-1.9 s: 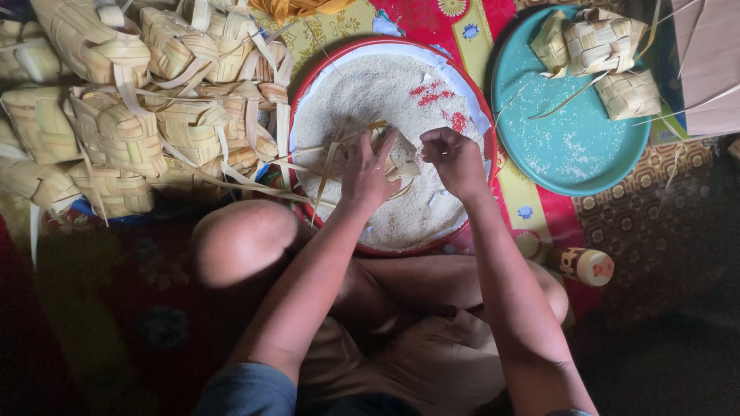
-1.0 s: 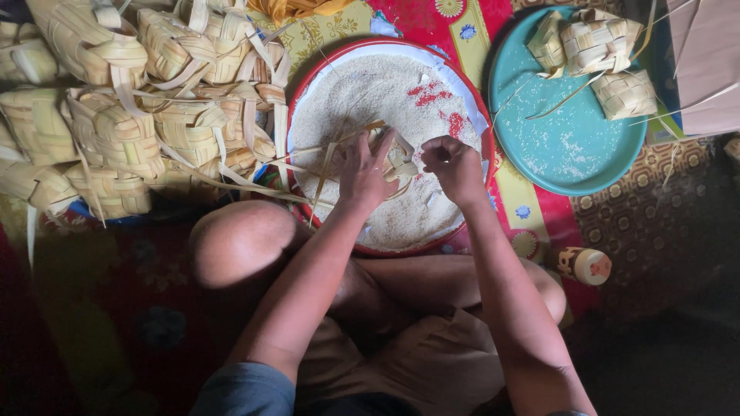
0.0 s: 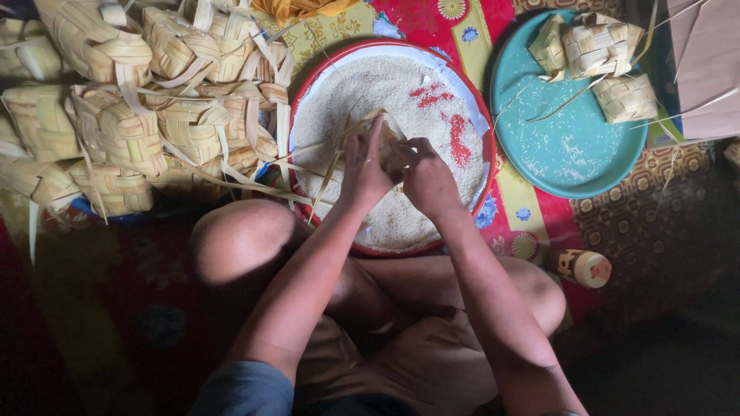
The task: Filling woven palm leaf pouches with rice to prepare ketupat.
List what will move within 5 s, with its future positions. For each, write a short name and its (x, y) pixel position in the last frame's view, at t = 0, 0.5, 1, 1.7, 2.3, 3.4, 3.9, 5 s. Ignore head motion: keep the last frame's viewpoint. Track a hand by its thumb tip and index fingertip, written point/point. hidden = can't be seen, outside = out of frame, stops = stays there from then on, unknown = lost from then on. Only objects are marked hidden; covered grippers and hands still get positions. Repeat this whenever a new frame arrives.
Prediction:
woven palm leaf pouch: (386, 150) (388, 163) (394, 169) (407, 159) (401, 161) stops
left hand: (402, 173)/(381, 112) (393, 183)/(405, 145) (422, 200)/(412, 139) (431, 174)/(409, 128) (430, 173)/(410, 134) (391, 190)/(404, 138) stops
right hand: (408, 170)/(392, 150) (413, 188)/(400, 166) (415, 192)/(400, 168) (418, 171)/(408, 148) (430, 153)/(428, 145) (418, 185)/(418, 177) (424, 160)/(420, 150) (414, 193)/(420, 164)

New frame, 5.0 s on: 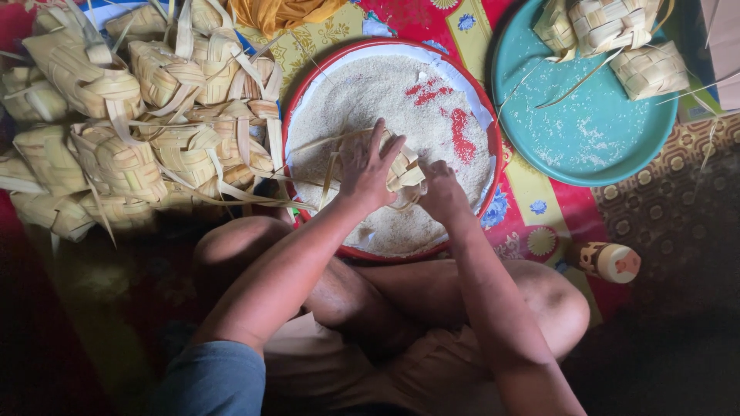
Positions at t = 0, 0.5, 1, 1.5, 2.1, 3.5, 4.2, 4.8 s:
woven palm leaf pouch: (394, 168) (392, 170) (395, 170) (396, 166) (395, 168) (401, 150) (376, 111) (217, 77)
left hand: (388, 193)/(402, 139) (387, 195)/(400, 139) (388, 195)/(400, 139) (391, 194)/(401, 137) (392, 195)/(399, 139) (408, 175)/(413, 120) (394, 140)/(370, 67) (251, 104)/(175, 24)
right hand: (415, 196)/(419, 165) (423, 185)/(421, 181) (429, 167)/(423, 149) (403, 217)/(410, 204) (415, 163)/(414, 153) (418, 155)/(412, 147) (449, 133)/(413, 132) (431, 142)/(405, 146)

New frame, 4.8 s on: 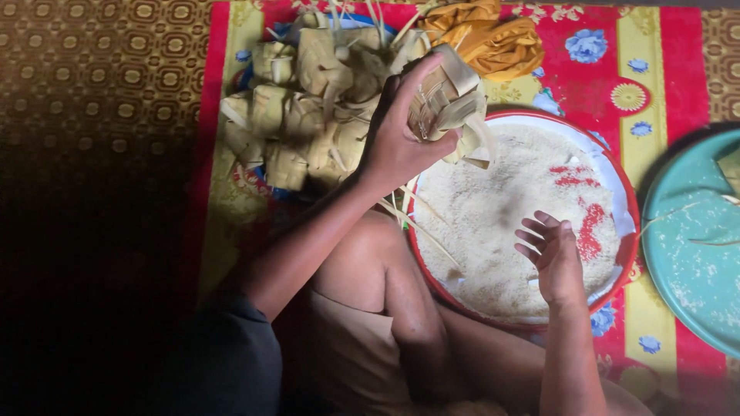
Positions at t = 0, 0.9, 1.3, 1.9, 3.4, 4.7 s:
woven palm leaf pouch: (442, 102) (353, 3) (359, 8) (367, 14) (379, 38) hidden
left hand: (451, 130)/(439, 57) (367, 2)/outside (364, 3)/outside (360, 38)/outside (402, 32)/(399, 32) unknown
right hand: (570, 222)/(536, 215) (564, 223)/(536, 218) (560, 220)/(534, 217) (551, 211)/(524, 215) (548, 204)/(526, 208) (547, 202)/(525, 207)

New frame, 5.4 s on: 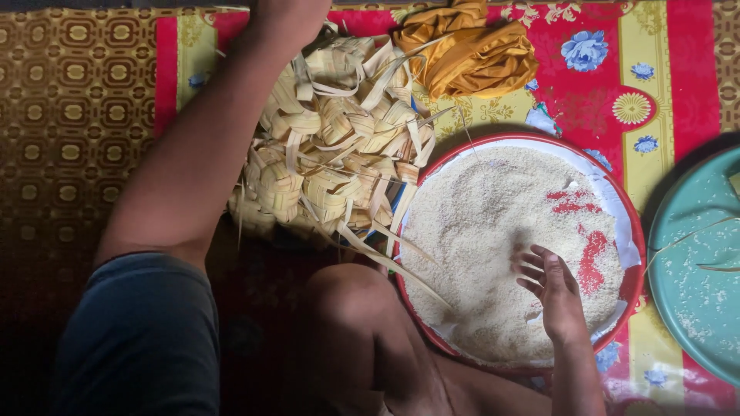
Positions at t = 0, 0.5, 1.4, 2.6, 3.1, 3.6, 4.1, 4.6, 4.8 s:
woven palm leaf pouch: hidden hidden hidden outside outside outside outside (670, 255) (583, 276)
right hand: (553, 255)/(528, 247) (562, 257)/(537, 252) (514, 331)/(547, 318) (456, 270)/(462, 247) (659, 245)/(654, 234) outside outside (638, 279)/(708, 270) (571, 302)/(620, 287)

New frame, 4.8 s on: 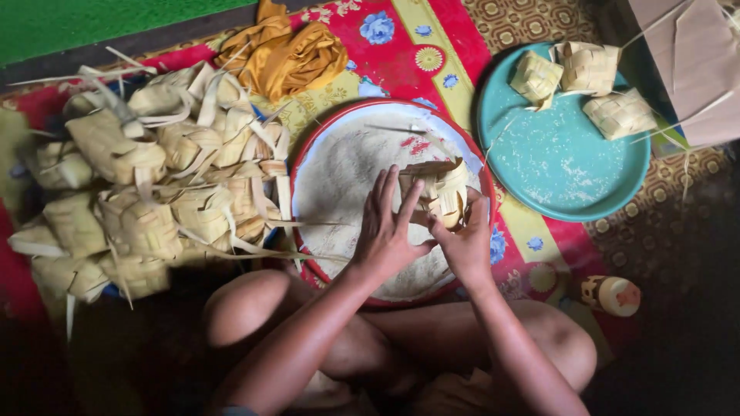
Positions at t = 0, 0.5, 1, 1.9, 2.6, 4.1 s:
woven palm leaf pouch: (435, 192) (421, 214) (413, 209) (410, 208) (406, 209) (421, 208)
left hand: (431, 238)/(421, 181) (410, 237)/(432, 190) (417, 239)/(415, 174) (422, 240)/(408, 167) (405, 237)/(408, 176) (419, 240)/(420, 175)
right hand: (442, 218)/(470, 192) (413, 240)/(440, 207) (447, 211)/(443, 202) (446, 219)/(451, 206) (466, 198)/(465, 197) (414, 226)/(424, 193)

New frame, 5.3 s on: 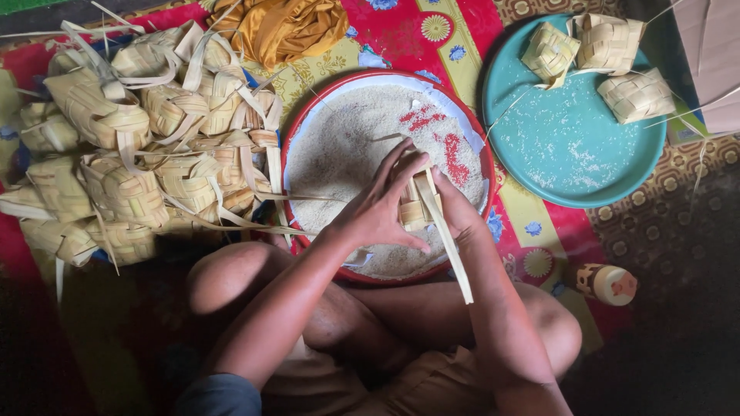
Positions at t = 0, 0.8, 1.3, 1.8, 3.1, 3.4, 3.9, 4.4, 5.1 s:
woven palm leaf pouch: (413, 196) (388, 162) (391, 167) (385, 161) (391, 179) (396, 183) (380, 185) (384, 182) (385, 180)
left hand: (427, 253)/(425, 153) (395, 197)/(371, 129) (408, 200)/(377, 131) (380, 184)/(379, 128) (377, 195)/(401, 154) (376, 204)/(404, 162) (360, 186)/(386, 168) (359, 181)/(389, 158) (359, 183)/(389, 159)
right hand: (431, 170)/(408, 166) (425, 170)/(409, 154) (428, 169)/(405, 173) (538, 158)/(563, 154) (413, 175)/(402, 173) (431, 181)/(438, 161) (415, 178)/(413, 170) (391, 208)/(400, 181) (417, 187)/(415, 169)

